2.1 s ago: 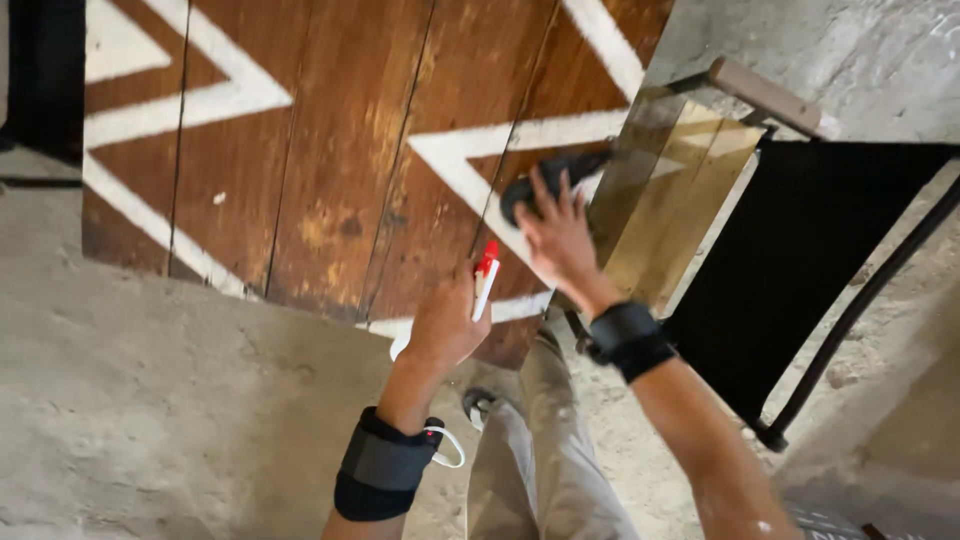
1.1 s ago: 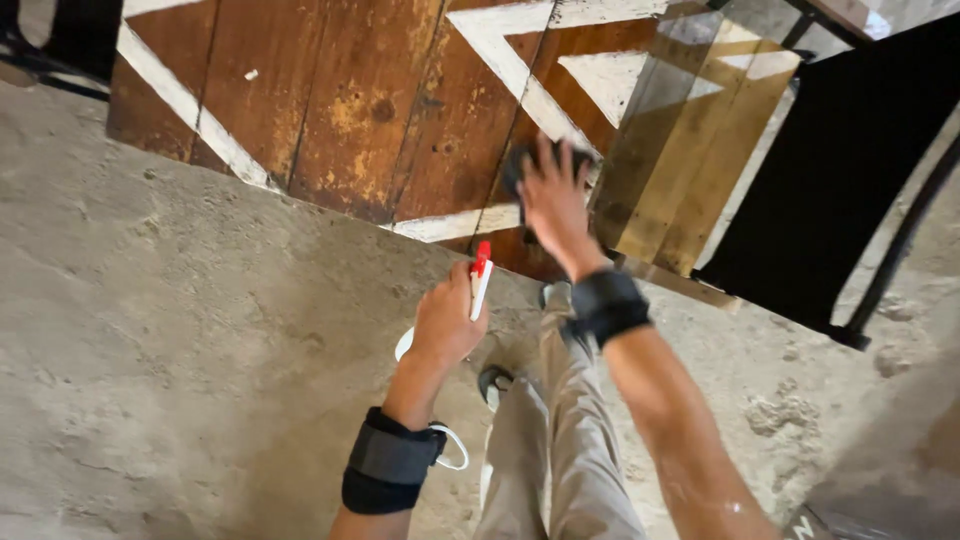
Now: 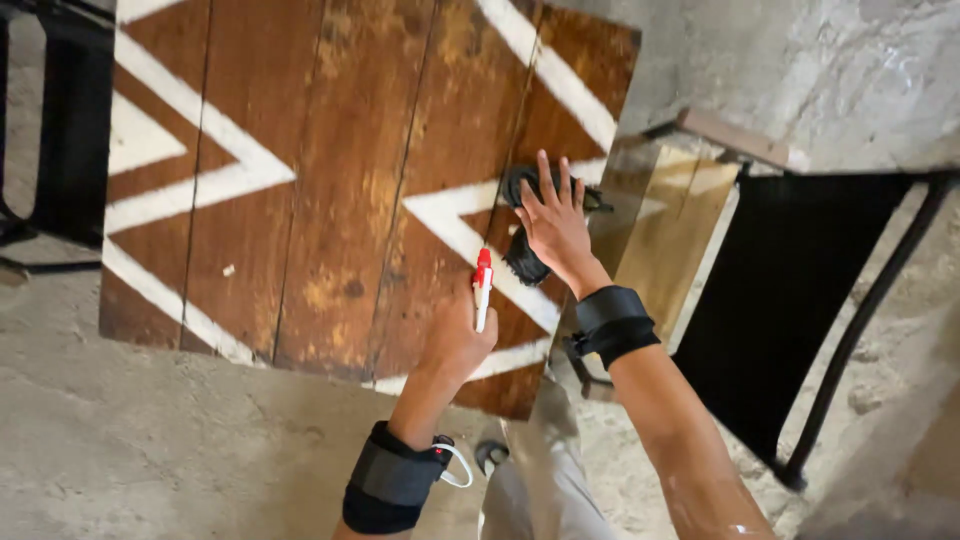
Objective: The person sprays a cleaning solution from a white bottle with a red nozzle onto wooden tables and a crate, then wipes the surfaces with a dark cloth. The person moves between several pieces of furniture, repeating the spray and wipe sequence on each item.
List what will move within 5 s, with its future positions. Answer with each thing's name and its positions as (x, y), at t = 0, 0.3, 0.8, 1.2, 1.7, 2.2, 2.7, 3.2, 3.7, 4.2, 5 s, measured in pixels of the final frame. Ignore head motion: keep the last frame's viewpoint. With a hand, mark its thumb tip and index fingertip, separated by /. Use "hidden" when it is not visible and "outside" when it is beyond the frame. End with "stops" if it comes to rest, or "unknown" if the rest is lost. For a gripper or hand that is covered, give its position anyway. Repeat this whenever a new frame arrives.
white spray bottle with red nozzle: (482, 297) (478, 210) (454, 272) (455, 406) (436, 478) (404, 401) (371, 319) (355, 245) (358, 315) (355, 410) (350, 434)
dark cloth: (537, 207) (558, 81) (557, 127) (499, 330) (493, 366) (442, 347) (441, 238) (455, 152) (432, 249) (525, 341) (480, 302)
left hand: (486, 310)/(470, 279) (484, 220)/(467, 186) (459, 275)/(441, 239) (463, 410)/(445, 382) (439, 484)/(424, 457) (412, 408)/(399, 379) (375, 328)/(368, 292) (356, 250)/(353, 222) (361, 322)/(363, 290) (362, 416)/(360, 391) (353, 441)/(352, 422)
right hand: (519, 211)/(522, 182) (535, 74)/(541, 38) (533, 146)/(541, 114) (473, 363)/(473, 332) (470, 395)/(473, 363) (422, 388)/(414, 366) (420, 254)/(421, 225) (437, 153)/(452, 118) (407, 274)/(420, 244) (500, 341)/(518, 317) (456, 307)/(466, 285)

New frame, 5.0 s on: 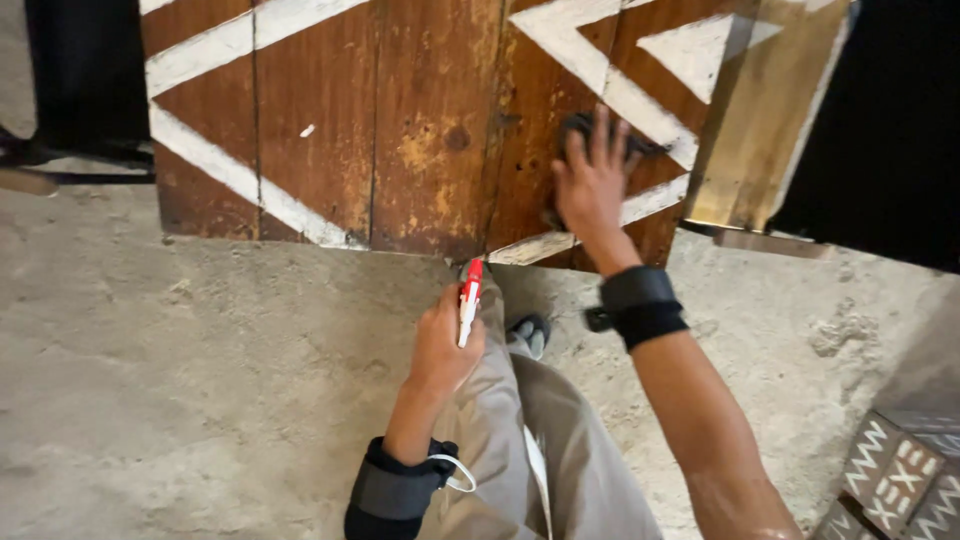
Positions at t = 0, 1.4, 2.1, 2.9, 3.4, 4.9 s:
white spray bottle with red nozzle: (468, 309) (471, 139) (521, 44) outside outside (275, 205)
dark cloth: (588, 150) (628, 49) outside outside outside (526, 152)
left hand: (474, 316)/(467, 296) (474, 142)/(468, 111) (526, 48)/(515, 23) outside outside (277, 208)/(281, 170)
right hand: (558, 162)/(569, 133) (604, 63)/(632, 26) outside outside outside (501, 181)/(516, 140)

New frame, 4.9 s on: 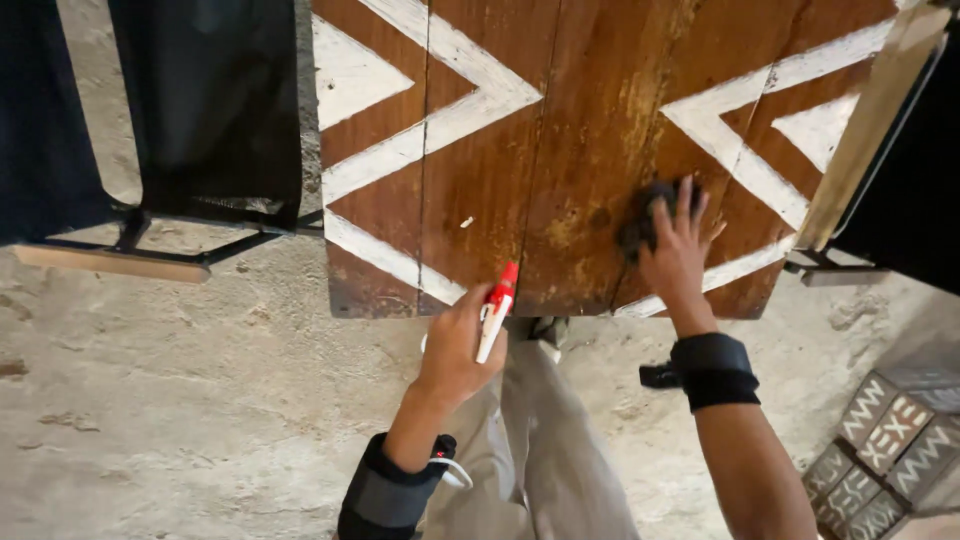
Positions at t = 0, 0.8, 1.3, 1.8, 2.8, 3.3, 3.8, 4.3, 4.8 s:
white spray bottle with red nozzle: (494, 320) (572, 343) (556, 390) (556, 420) (601, 99) (593, 46) (536, 123) (496, 73) (316, 97)
dark cloth: (654, 216) (700, 222) (559, 289) (539, 284) outside outside outside (550, 51) outside
left hand: (494, 322)/(493, 286) (580, 336)/(568, 318) (564, 388)/(551, 371) (563, 416)/(553, 401) (608, 110)/(586, 72) (602, 50)/(585, 20) (547, 129)/(530, 88) (502, 83)/(483, 32) (321, 99)/(307, 50)
right hand: (628, 241)/(643, 203) (686, 258)/(689, 224) (576, 324)/(546, 313) (530, 314)/(517, 292) outside outside (634, 18)/outside (526, 91)/(520, 57) outside

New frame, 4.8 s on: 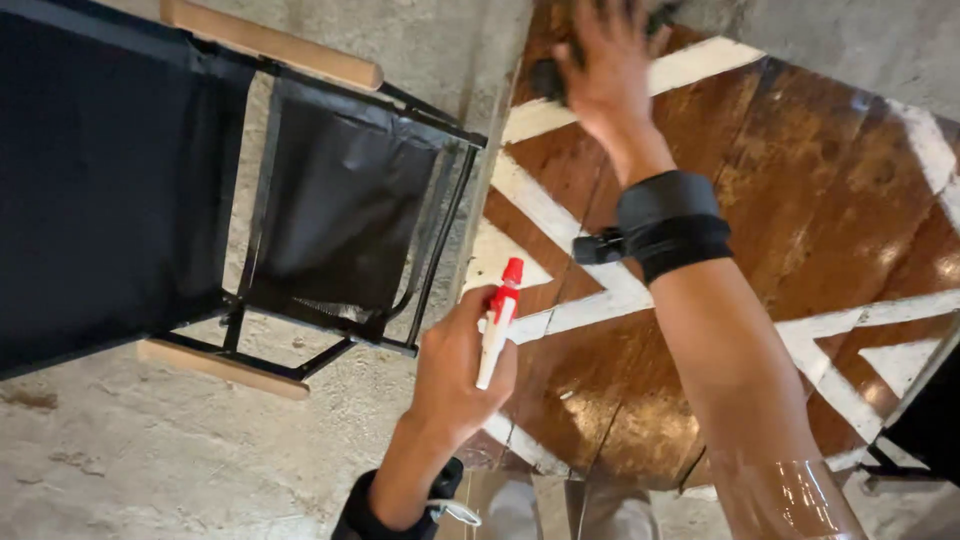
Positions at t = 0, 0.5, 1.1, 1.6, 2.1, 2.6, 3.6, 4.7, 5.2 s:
white spray bottle with red nozzle: (497, 332) (474, 273) (479, 327) (432, 347) (468, 394) (481, 449) outside outside outside
dark cloth: (585, 48) (631, 87) (718, 149) (510, 200) (625, 182) (668, 303) (496, 359) (495, 432) (735, 484)
left hand: (501, 334)/(497, 290) (487, 281)/(479, 238) (486, 325)/(494, 286) (439, 348)/(441, 314) (468, 399)/(473, 366) (486, 451)/(487, 418) outside outside outside
right hand: (561, 50)/outside (603, 97)/(633, 48) (687, 155)/(717, 119) (477, 236)/(480, 196) (591, 195)/(609, 165) (630, 318)/(645, 286) (472, 387)/(470, 358) (504, 471)/(474, 460) (746, 484)/(747, 445)

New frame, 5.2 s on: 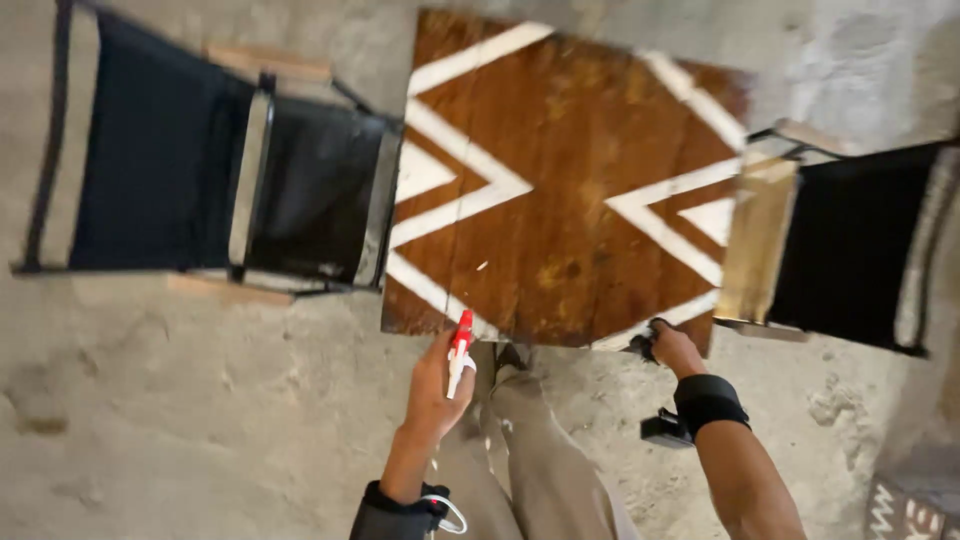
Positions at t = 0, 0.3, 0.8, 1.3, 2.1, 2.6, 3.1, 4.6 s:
white spray bottle with red nozzle: (459, 360) (486, 371) (387, 340) (237, 361) outside outside outside outside
dark cloth: (648, 343) (653, 340) (593, 342) (419, 435) outside outside outside outside
left hand: (467, 361)/(462, 332) (492, 373)/(495, 330) (393, 357)/(413, 308) (235, 383)/(283, 351) outside outside outside outside
right hand: (654, 337)/(650, 311) (657, 327)/(666, 322) (588, 339)/(607, 313) (424, 415)/(463, 405) outside outside outside outside

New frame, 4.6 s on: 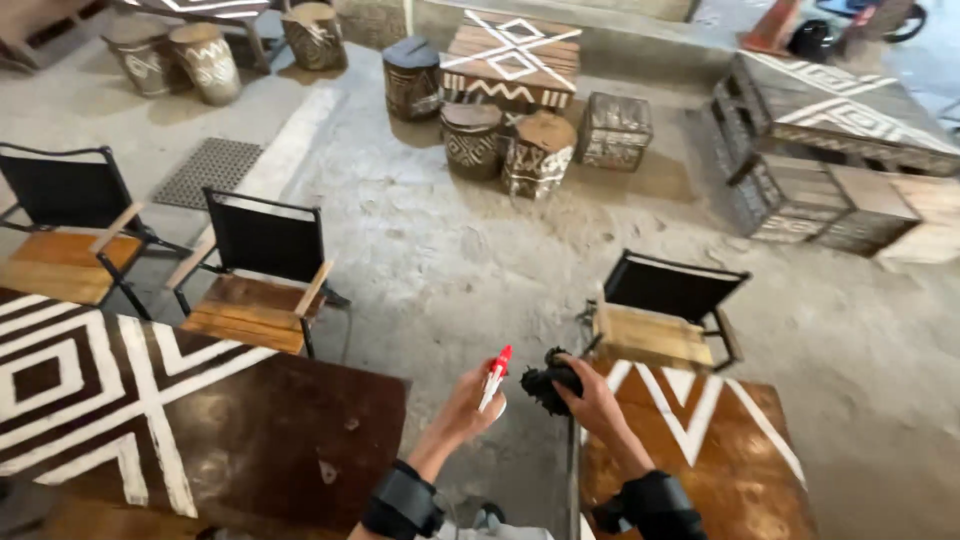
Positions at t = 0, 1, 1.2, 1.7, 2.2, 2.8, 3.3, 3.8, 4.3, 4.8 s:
white spray bottle with red nozzle: (492, 387) (477, 140) (486, 131) (457, 33) (441, 16) (439, 30) (441, 44) (448, 33) (439, 40) (439, 42)
dark cloth: (550, 384) (519, 128) (522, 107) (481, 45) (481, 13) (470, 22) (463, 43) (490, 53) (452, 56) (453, 54)
left hand: (498, 390)/(502, 361) (484, 144)/(483, 124) (489, 135)/(487, 111) (467, 36)/(459, 24) (447, 11)/(448, 13) (442, 30)/(443, 29) (442, 44)/(442, 44) (452, 33)/(454, 34) (442, 41)/(442, 41) (440, 42)/(441, 43)
right hand: (556, 381)/(560, 352) (521, 129)/(522, 114) (524, 104)/(525, 88) (482, 45)/(481, 33) (481, 12)/(485, 5) (470, 22)/(473, 18) (463, 44)/(466, 41) (490, 53)/(498, 49) (452, 59)/(449, 54) (452, 55)/(452, 53)

